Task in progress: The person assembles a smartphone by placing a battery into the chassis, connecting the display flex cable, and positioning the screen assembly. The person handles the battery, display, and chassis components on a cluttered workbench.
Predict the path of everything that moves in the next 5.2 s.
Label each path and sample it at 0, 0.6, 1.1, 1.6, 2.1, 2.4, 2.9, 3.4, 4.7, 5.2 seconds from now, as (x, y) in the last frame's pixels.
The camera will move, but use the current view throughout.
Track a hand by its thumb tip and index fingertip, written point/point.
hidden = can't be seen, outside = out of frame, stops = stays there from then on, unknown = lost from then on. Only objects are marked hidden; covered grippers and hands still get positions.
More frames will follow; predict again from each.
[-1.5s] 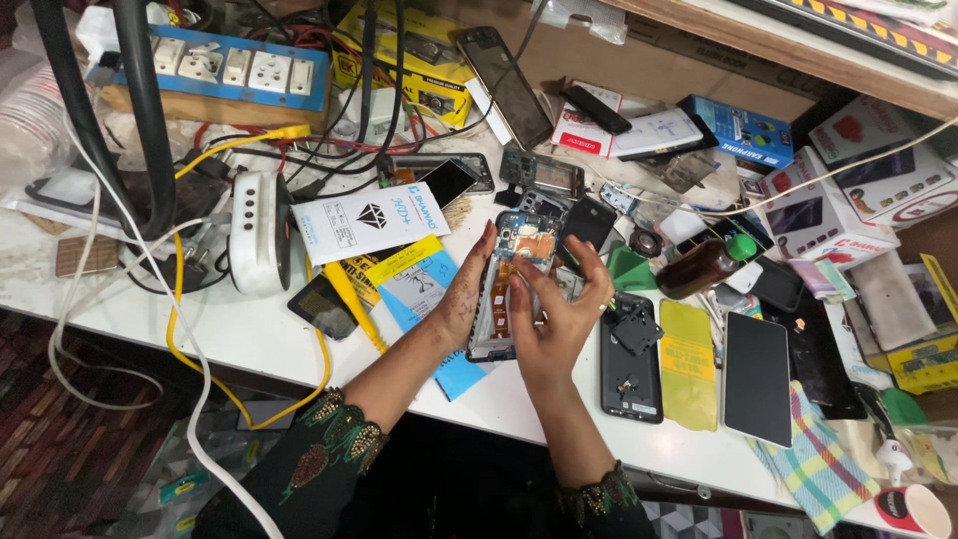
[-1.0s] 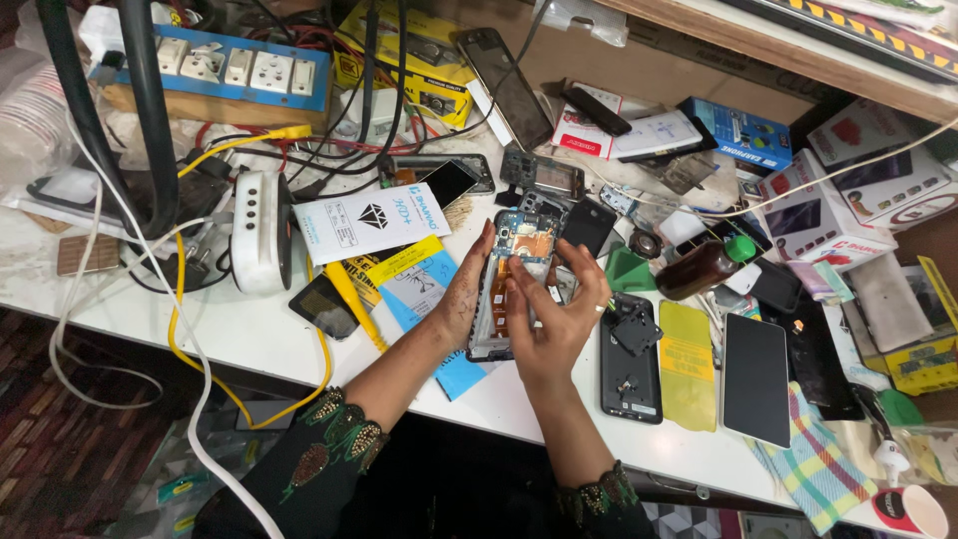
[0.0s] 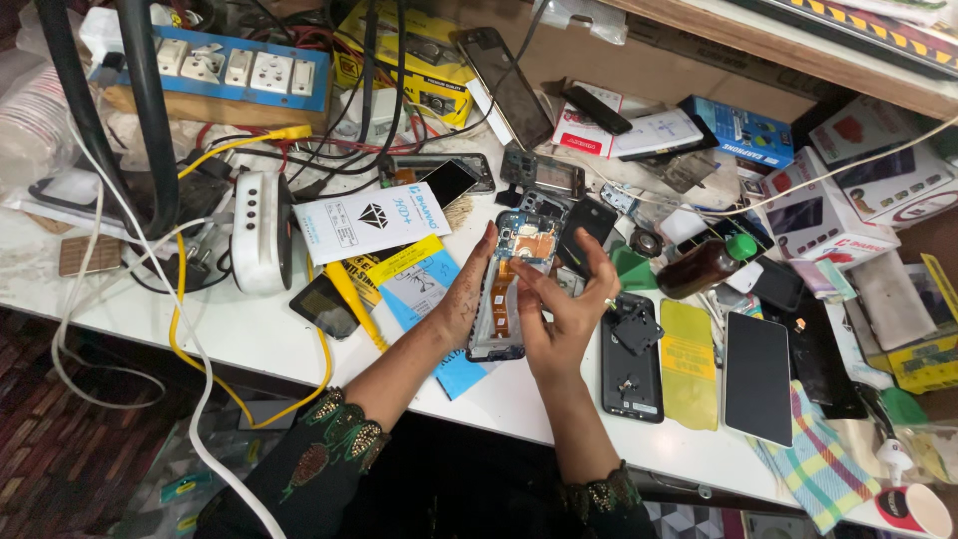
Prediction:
open smartphone chassis with display: (510, 283) (512, 285) (505, 281) (491, 264) (483, 259) (484, 261) (486, 260) (487, 261) (479, 256) (507, 250)
left hand: (483, 226)/(546, 252) (481, 226)/(544, 247) (474, 214)/(535, 236) (445, 200)/(527, 228) (431, 200)/(514, 216) (436, 199)/(516, 216) (440, 200)/(517, 220) (440, 199)/(517, 222) (426, 207)/(499, 217) (501, 239)/(533, 231)
right hand: (522, 291)/(516, 266) (523, 292)/(513, 266) (545, 279)/(543, 266) (584, 283)/(576, 277) (529, 320)/(534, 316) (515, 325)/(517, 308) (516, 330)/(514, 318) (517, 332)/(514, 319) (477, 335)/(511, 307) (518, 331)/(543, 307)

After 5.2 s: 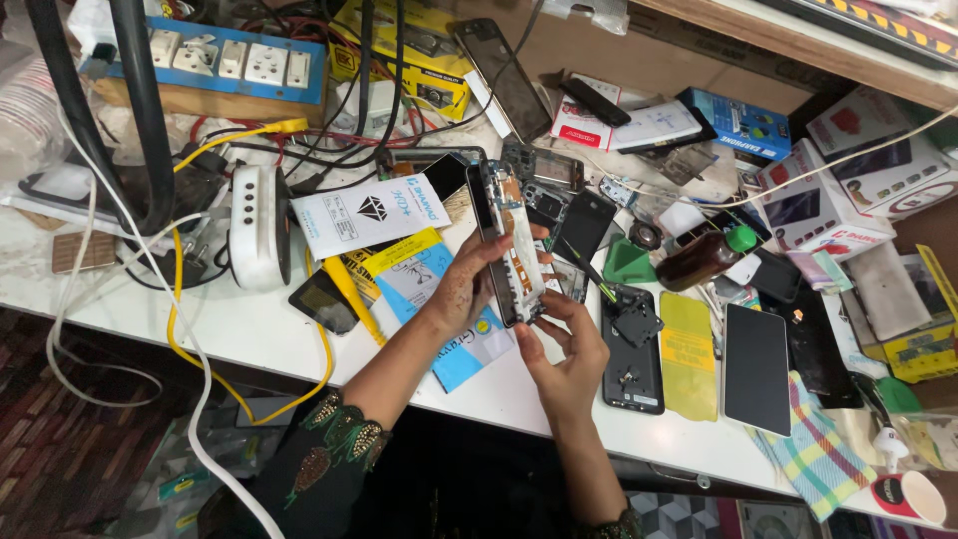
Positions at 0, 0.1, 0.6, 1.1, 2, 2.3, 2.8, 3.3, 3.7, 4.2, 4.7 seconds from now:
left hand: (502, 233)/(533, 225) (508, 241)/(529, 219) (507, 243)/(525, 211) (509, 245)/(528, 218) (506, 235)/(529, 224) (519, 246)/(535, 234) (521, 244)/(536, 241) (519, 239)/(536, 237) stops
right hand: (518, 325)/(543, 301) (524, 327)/(548, 301) (526, 325)/(549, 299) (525, 325)/(548, 300) (549, 321)/(544, 305) (540, 323)/(540, 312) (532, 322)/(540, 314) (533, 321)/(538, 314) (536, 328)/(535, 307) (525, 324)/(537, 303) (531, 320)/(540, 300)

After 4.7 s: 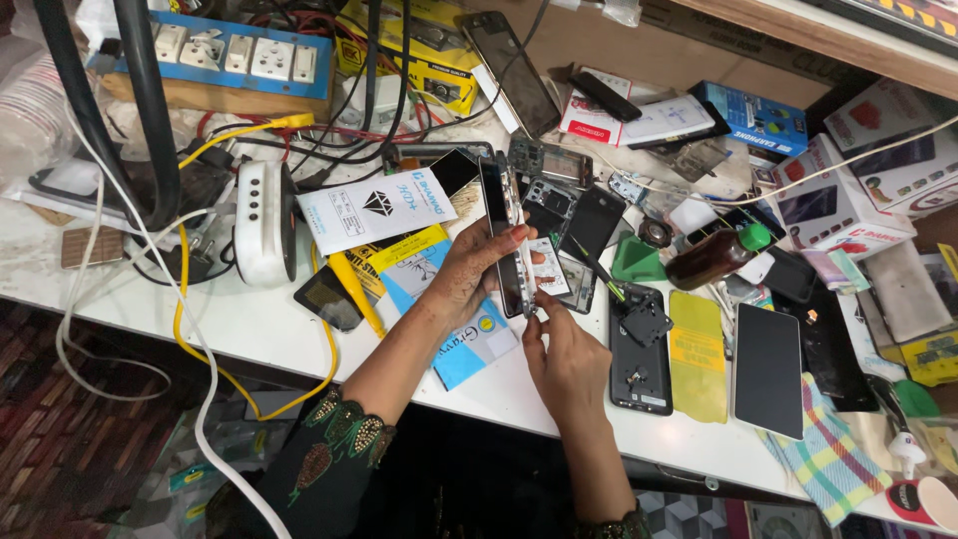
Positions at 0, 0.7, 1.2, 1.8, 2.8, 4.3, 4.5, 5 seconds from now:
left hand: (517, 234)/(524, 222) (513, 231)/(519, 222) (507, 224)/(523, 222) (507, 229)/(520, 223) (522, 238)/(531, 231) (447, 197)/(523, 202) (460, 199)/(532, 209) (467, 205)/(536, 215)

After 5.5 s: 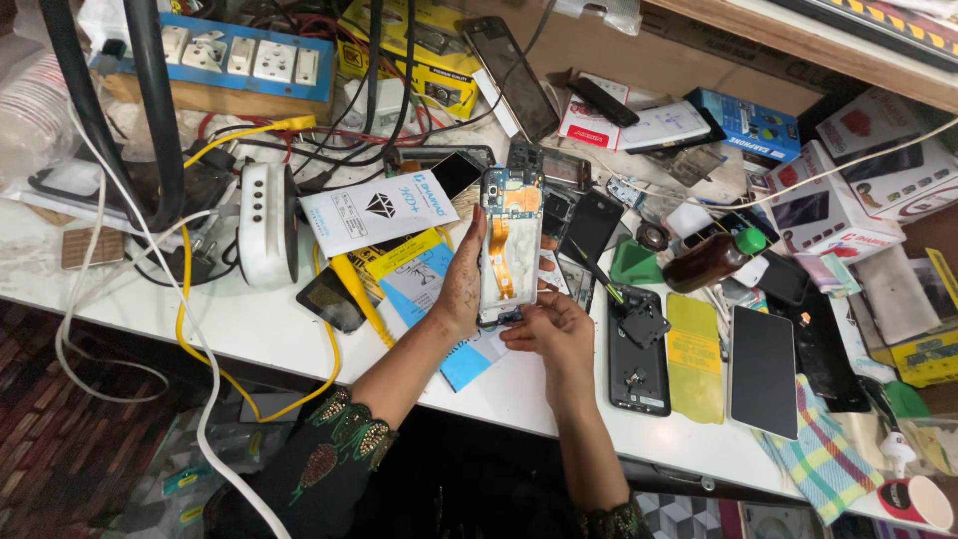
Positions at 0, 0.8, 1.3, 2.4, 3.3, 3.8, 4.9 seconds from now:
open smartphone chassis with display: (510, 247) (507, 247) (502, 246) (479, 229) (511, 250) (509, 252) (537, 274)
phone battery: (552, 273) (552, 273) (552, 273) (536, 270) (608, 317) (583, 302) (543, 305)
left hand: (471, 207)/(536, 218) (468, 203)/(534, 218) (461, 199)/(530, 214) (428, 195)/(499, 192) (474, 209)/(536, 221) (472, 216)/(537, 224) (511, 255)/(562, 257)
right hand: (529, 309)/(522, 301) (608, 318)/(591, 324) (730, 364)/(734, 377) (520, 290)/(554, 246) (588, 329)/(626, 279) (555, 323)/(620, 276) (509, 324)/(562, 265)

